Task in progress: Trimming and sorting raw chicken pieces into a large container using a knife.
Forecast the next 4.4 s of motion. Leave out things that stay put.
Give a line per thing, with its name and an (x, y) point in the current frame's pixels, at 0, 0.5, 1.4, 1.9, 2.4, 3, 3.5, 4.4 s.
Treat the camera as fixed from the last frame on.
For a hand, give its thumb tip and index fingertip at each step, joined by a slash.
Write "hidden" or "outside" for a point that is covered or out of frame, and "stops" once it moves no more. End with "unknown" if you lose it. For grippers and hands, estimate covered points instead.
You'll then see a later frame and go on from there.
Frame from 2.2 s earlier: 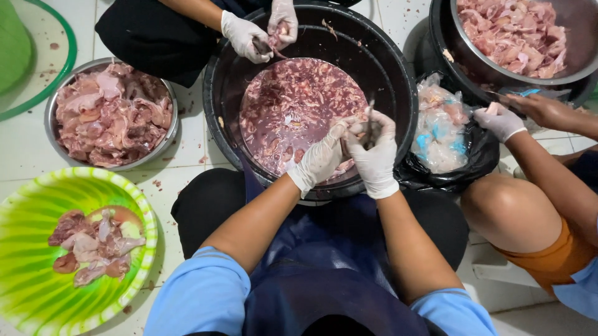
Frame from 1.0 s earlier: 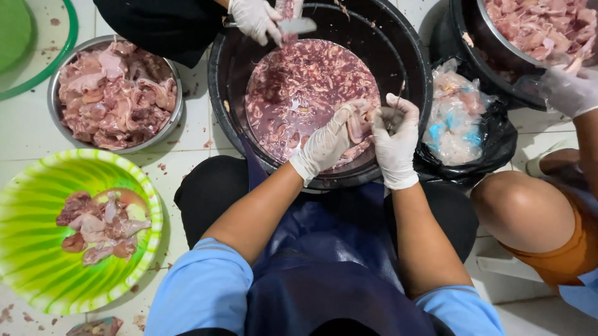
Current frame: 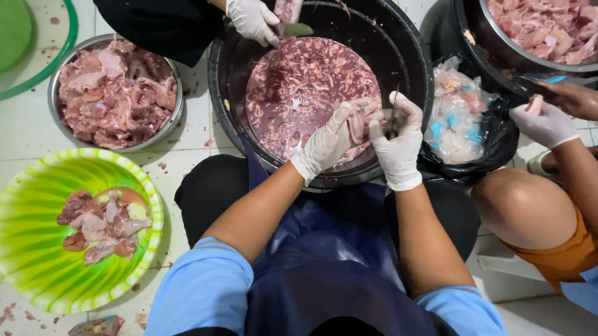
wooden-handled knife: (392, 119) (374, 120) (391, 116) (373, 128) (383, 130) (387, 127) (388, 122) (390, 129)
left hand: (349, 103)/(376, 96) (344, 103)/(371, 103) (348, 100)/(376, 96) (344, 102)/(367, 96) (337, 100)/(363, 91) (338, 102)/(364, 95) (353, 118)/(363, 115) (360, 132)/(364, 119)
right hand: (373, 121)/(394, 98) (364, 118)/(378, 95) (377, 113)/(391, 93) (358, 129)/(372, 107) (363, 127)/(381, 105) (369, 126)/(381, 108) (369, 123)/(384, 103) (371, 127)/(386, 105)

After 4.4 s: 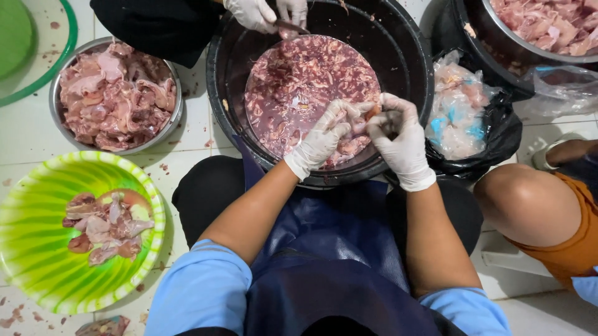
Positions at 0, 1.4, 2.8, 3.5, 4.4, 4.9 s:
wooden-handled knife: (388, 126) (377, 144) (381, 146) (391, 131) (380, 126) (384, 137)
raw chicken piece with pale skin: (362, 119) (341, 117) (337, 117) (354, 119) (357, 121) (348, 121)
left hand: (358, 130)/(362, 116) (338, 115)/(334, 98) (335, 117)/(331, 96) (345, 131)/(336, 116) (347, 135)/(343, 124) (337, 127)/(327, 110)
right hand: (369, 124)/(384, 102) (370, 133)/(367, 118) (374, 128)/(380, 98) (364, 126)/(381, 109) (374, 125)/(380, 119) (365, 130)/(373, 126)

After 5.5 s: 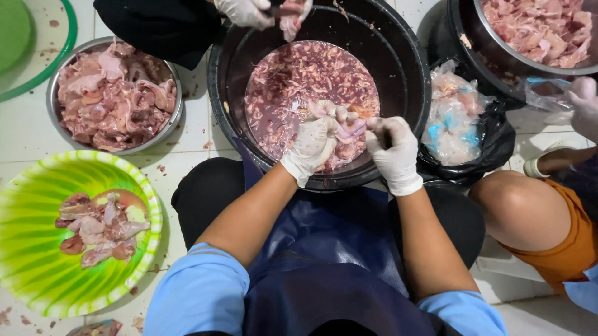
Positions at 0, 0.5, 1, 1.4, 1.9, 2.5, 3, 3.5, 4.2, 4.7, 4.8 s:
wooden-handled knife: (384, 139) (406, 137) (374, 129) (382, 149) (381, 139) (395, 134) (378, 140) (380, 143) (373, 144) (407, 133) (395, 141)
raw chicken piece with pale skin: (349, 126) (350, 127) (356, 141) (359, 131) (354, 126) (355, 128) (354, 126) (354, 126) (354, 129) (357, 128) (359, 127)
left hand: (340, 133)/(331, 115) (343, 135)/(334, 118) (356, 141)/(358, 140) (360, 132)/(359, 136) (371, 143)/(356, 125) (365, 140)/(355, 120) (369, 146)/(363, 123) (367, 141)/(364, 120) (368, 145)/(364, 125) stops
right hand: (368, 131)/(375, 124) (392, 115)/(394, 116) (366, 132)/(370, 127) (358, 128)/(360, 122) (367, 120)/(368, 111) (373, 126)/(378, 120) (365, 137)/(368, 129) (359, 134)/(366, 128) (363, 142)/(367, 129) (386, 126)/(390, 122) (376, 132)/(382, 125)

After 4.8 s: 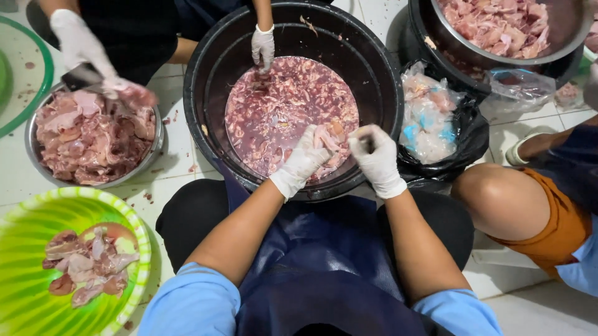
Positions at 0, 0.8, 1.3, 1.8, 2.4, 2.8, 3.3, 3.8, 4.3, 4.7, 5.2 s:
wooden-handled knife: (367, 146) (355, 165) (372, 152) (368, 156) (363, 164) (357, 160) (377, 164) (357, 160) (357, 164) (374, 163) (356, 161)
raw chicken piece with pale skin: (329, 136) (338, 147) (350, 135) (342, 145) (335, 139) (336, 139) (337, 140) (337, 140) (338, 136) (338, 136) (331, 135)
left hand: (341, 153)/(333, 134) (343, 149)/(343, 139) (326, 152)/(336, 135) (350, 151)/(350, 138) (330, 149)/(332, 125) (335, 148)/(335, 121) (337, 150)/(338, 120) (340, 148)/(340, 118) (342, 153)/(340, 117) (340, 152)/(337, 115) (335, 147)/(329, 114)
right hand: (348, 140)/(352, 132) (349, 129)/(346, 141) (359, 135)/(359, 116) (355, 127)/(354, 125) (364, 150)/(354, 134) (352, 162)/(347, 142) (372, 144)/(367, 128) (354, 152)/(351, 136) (352, 163)/(347, 140) (371, 149)/(364, 133) (355, 150)/(349, 134)

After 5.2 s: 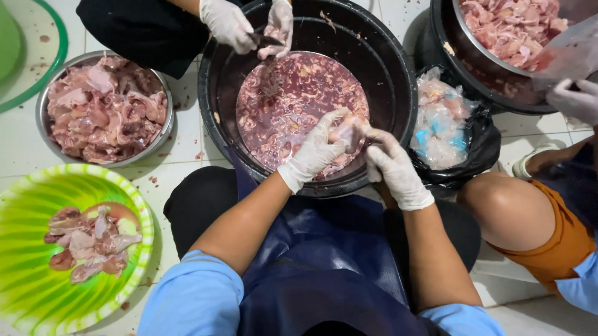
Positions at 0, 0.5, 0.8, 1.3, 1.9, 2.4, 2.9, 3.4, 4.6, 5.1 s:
wooden-handled knife: (371, 161) (360, 150) (355, 145) (364, 154) (380, 154) (388, 152) (374, 156) (366, 163) (391, 152) (364, 157)
left hand: (350, 145)/(347, 111) (346, 143)/(340, 111) (347, 145)/(341, 110) (347, 144)/(341, 108) (348, 143)/(342, 105) (351, 145)/(348, 109) (341, 148)/(345, 113) (338, 146)/(340, 109) (346, 138)/(335, 107) (350, 126)/(349, 120)
right hand: (371, 149)/(367, 132) (361, 153)/(362, 130) (356, 146)/(357, 125) (360, 149)/(363, 124) (376, 137)/(377, 116) (388, 126)/(389, 106) (373, 132)/(372, 108) (364, 138)/(364, 114) (407, 123)/(389, 120) (354, 145)/(362, 113)

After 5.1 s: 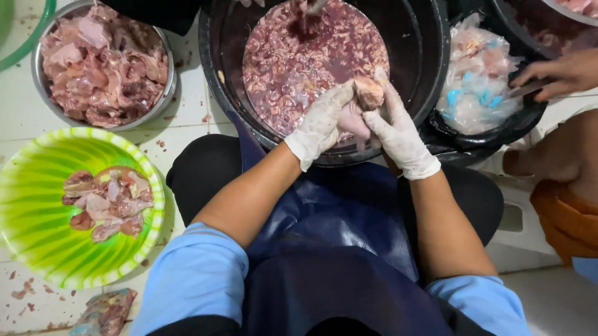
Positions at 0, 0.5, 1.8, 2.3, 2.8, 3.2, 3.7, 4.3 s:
wooden-handled knife: (383, 126) (409, 118) (404, 114) (404, 127) (413, 127) (457, 110) (463, 117) (463, 128)
raw chicken piece with pale skin: (362, 105) (362, 106) (353, 96) (100, 144) hidden hidden hidden hidden
left hand: (369, 89)/(368, 83) (371, 111)/(381, 98) (351, 114)/(349, 118) (107, 143)/(90, 127) (151, 98)/(147, 97) (306, 113)/(308, 111) (311, 124)/(309, 121) (317, 106)/(313, 107)
right hand: (373, 113)/(385, 74) (427, 79)/(405, 70) (423, 76)/(407, 72) (407, 102)/(389, 103) (430, 96)/(400, 96) (478, 94)/(444, 93) (473, 110)/(450, 100) (468, 114)/(450, 104)

